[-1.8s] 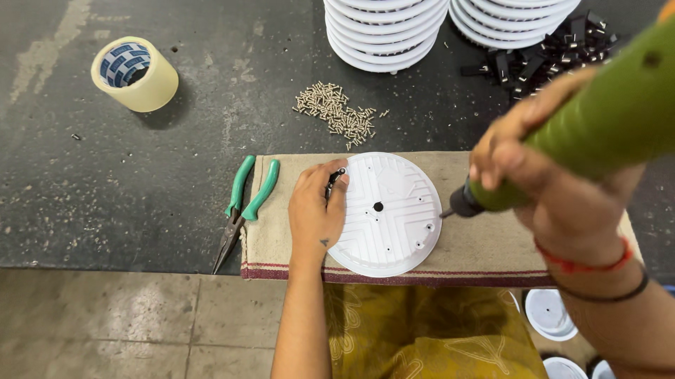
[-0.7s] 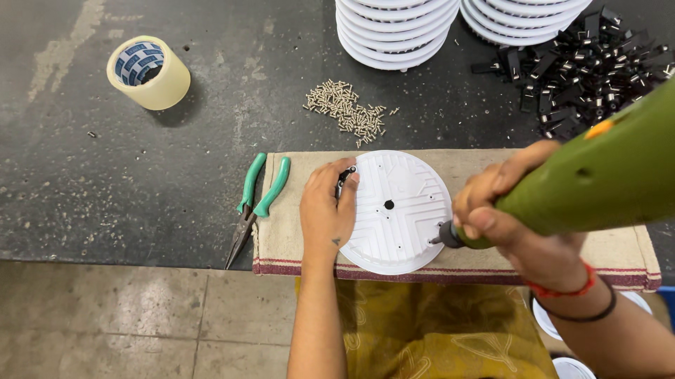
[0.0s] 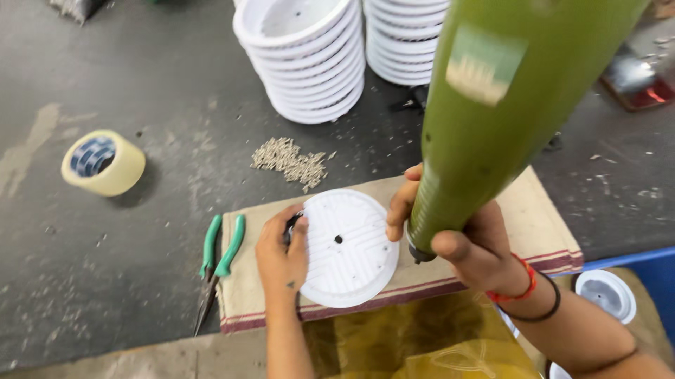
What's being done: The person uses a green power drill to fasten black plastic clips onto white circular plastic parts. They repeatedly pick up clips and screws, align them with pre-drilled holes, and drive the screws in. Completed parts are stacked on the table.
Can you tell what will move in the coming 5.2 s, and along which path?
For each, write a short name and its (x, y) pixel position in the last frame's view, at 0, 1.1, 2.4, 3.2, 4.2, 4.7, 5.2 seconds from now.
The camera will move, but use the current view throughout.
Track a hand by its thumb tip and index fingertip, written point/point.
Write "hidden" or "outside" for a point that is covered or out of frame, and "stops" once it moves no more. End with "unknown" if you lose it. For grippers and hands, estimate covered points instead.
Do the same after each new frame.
green power drill: (496, 105) (423, 77) stops
black plastic spring clip: hidden (498, 155) (404, 282) (413, 294) (391, 259) stops
left hand: (303, 220)/(298, 208) (294, 217)/(283, 213) (389, 292)/(385, 285) (394, 299)/(403, 292) (385, 258)/(363, 255) (376, 259)/(362, 246) (367, 255)/(370, 243)
right hand: (439, 242)/(411, 169) (489, 161)/(490, 146) (415, 279)/(412, 266) (422, 301)/(423, 305) (391, 274)/(403, 265) (393, 282)/(410, 270) (388, 283)/(381, 273)

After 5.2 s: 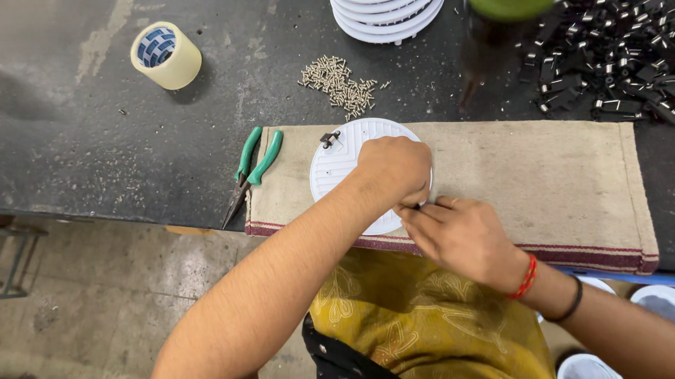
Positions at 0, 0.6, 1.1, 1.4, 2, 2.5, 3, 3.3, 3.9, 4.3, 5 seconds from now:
green power drill: (501, 21) (501, 21) (501, 21) (501, 21) (501, 21) (501, 21) (501, 21) (501, 21) (501, 21) (501, 21) (472, 21)
black plastic spring clip: (420, 206) (434, 196) (412, 222) (409, 217) hidden hidden hidden hidden hidden hidden (410, 213)
left hand: (396, 193)/(404, 182) (406, 215)/(404, 209) (407, 220)/(397, 219) (397, 222)/(396, 219) (396, 226)/(395, 221) (395, 228)/(394, 222) (398, 224)/(396, 220) stops
right hand: (411, 226)/(406, 213) (430, 204)/(423, 199) (411, 203)/(419, 198) (418, 183)/(421, 182) (382, 78)/(388, 72) (397, 127)/(396, 117) (418, 211)/(411, 197) (422, 213)/(409, 199) (417, 220)/(406, 199) (424, 219)/(410, 202) (500, 92)/(514, 74)

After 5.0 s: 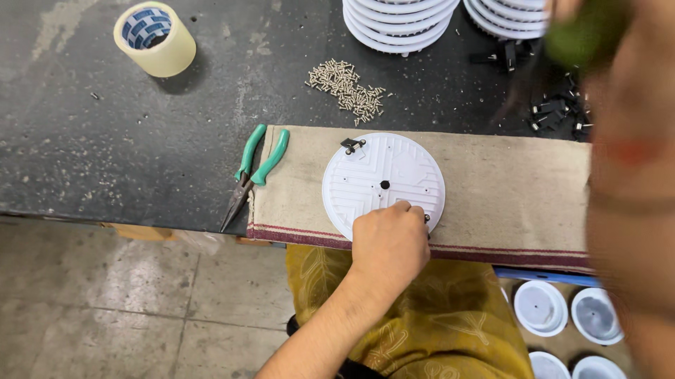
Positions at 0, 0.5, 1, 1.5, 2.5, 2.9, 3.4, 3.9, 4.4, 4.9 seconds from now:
green power drill: (580, 42) (529, 175) (464, 135) (429, 117) (424, 127) (425, 115) (586, 109) hidden (597, 171) (505, 161)
black plastic spring clip: (426, 221) (425, 219) hidden hidden hidden hidden (424, 221) (426, 240) (426, 222) (424, 219)
right hand: (535, 113)/(551, 99) (502, 174)/(531, 161) (469, 183)/(499, 170) (495, 174)/(521, 154) (476, 186)/(507, 161) (468, 195)/(496, 166) (509, 179)/(501, 146) (663, 252)/(593, 199) (496, 182)/(521, 159) (499, 175)/(520, 157)

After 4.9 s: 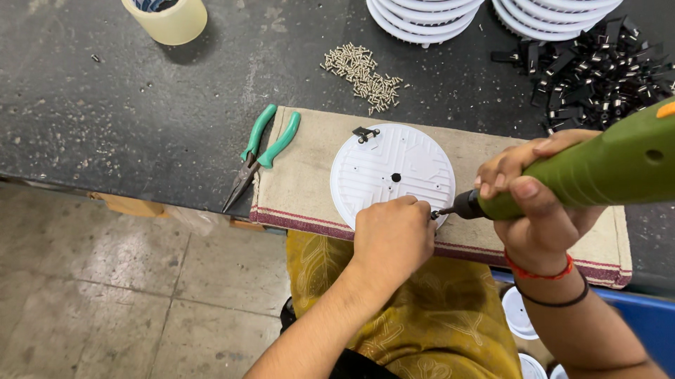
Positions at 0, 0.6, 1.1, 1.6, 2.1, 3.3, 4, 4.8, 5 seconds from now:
green power drill: (591, 168) (529, 157) (485, 142) (602, 133) outside hidden outside stops
black plastic spring clip: (433, 217) (431, 215) (425, 212) (419, 209) (329, 176) (480, 296) (481, 301) (477, 312) (468, 302)
left hand: (433, 226)/(419, 226) (431, 224)/(418, 223) (424, 217)/(419, 220) (408, 209)/(401, 206) (319, 187)/(311, 181) (477, 301)/(475, 285) (456, 289)/(459, 280) (481, 315)/(483, 291) (471, 307)/(479, 292)
right hand: (523, 179)/(546, 162) (511, 180)/(535, 154) (485, 196)/(513, 161) (590, 159)/(589, 126) (620, 189)/(614, 156) (485, 309)/(483, 292) (483, 306)/(487, 290) (461, 320)/(455, 300) (464, 314)/(455, 290)

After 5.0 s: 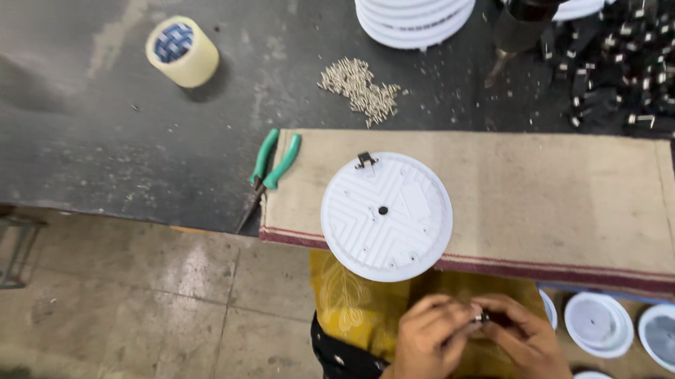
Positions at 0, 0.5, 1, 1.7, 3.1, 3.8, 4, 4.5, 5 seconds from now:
white circular plastic part: (386, 216) (386, 216) (386, 216) (386, 216) (164, 161) (173, 156) stops
black plastic spring clip: (480, 318) (465, 316) (448, 313) (459, 277) (515, 186) (510, 194) (511, 193) (521, 190) (523, 199)
white circular plastic part: hidden hidden outside outside outside outside outside outside (390, 221)
left hand: (471, 325)/(475, 310) (466, 319)/(468, 316) (457, 310)/(448, 298) (459, 294)/(449, 275) (180, 169)/(115, 181) outside outside outside (339, 167)/(359, 173)
right hand: (486, 329)/(475, 303) (480, 298)/(471, 293) (512, 285)/(513, 278) (479, 293)/(470, 268) (523, 199)/(527, 189) (518, 207)/(519, 194) (520, 208)/(521, 194) (531, 204)/(528, 190) (533, 214)/(534, 202)

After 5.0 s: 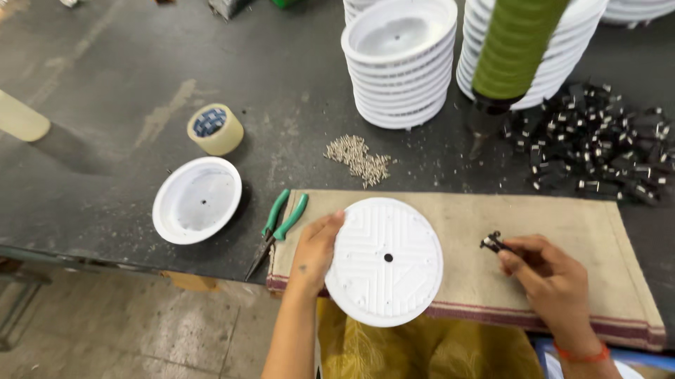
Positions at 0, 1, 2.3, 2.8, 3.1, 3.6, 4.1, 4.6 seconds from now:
black plastic spring clip: (496, 244) (494, 247) (492, 256) (488, 273) (459, 287) (440, 293) (441, 299) (436, 305)
white circular plastic part: (384, 261) (389, 255) (398, 265) (387, 245) (382, 240) stops
left hand: (342, 210)/(358, 218) (348, 247)/(359, 227) (366, 219)/(357, 208) (382, 241)/(365, 219) (433, 290)/(433, 276) (424, 298)/(424, 287) (425, 300)/(423, 294) (411, 302)/(426, 299)
right hand: (506, 257)/(505, 247) (502, 257)/(500, 250) (510, 269)/(506, 258) (496, 292)/(496, 277) (473, 304)/(470, 288) (453, 302)/(446, 282) (454, 300)/(448, 293) (449, 315)/(449, 313)

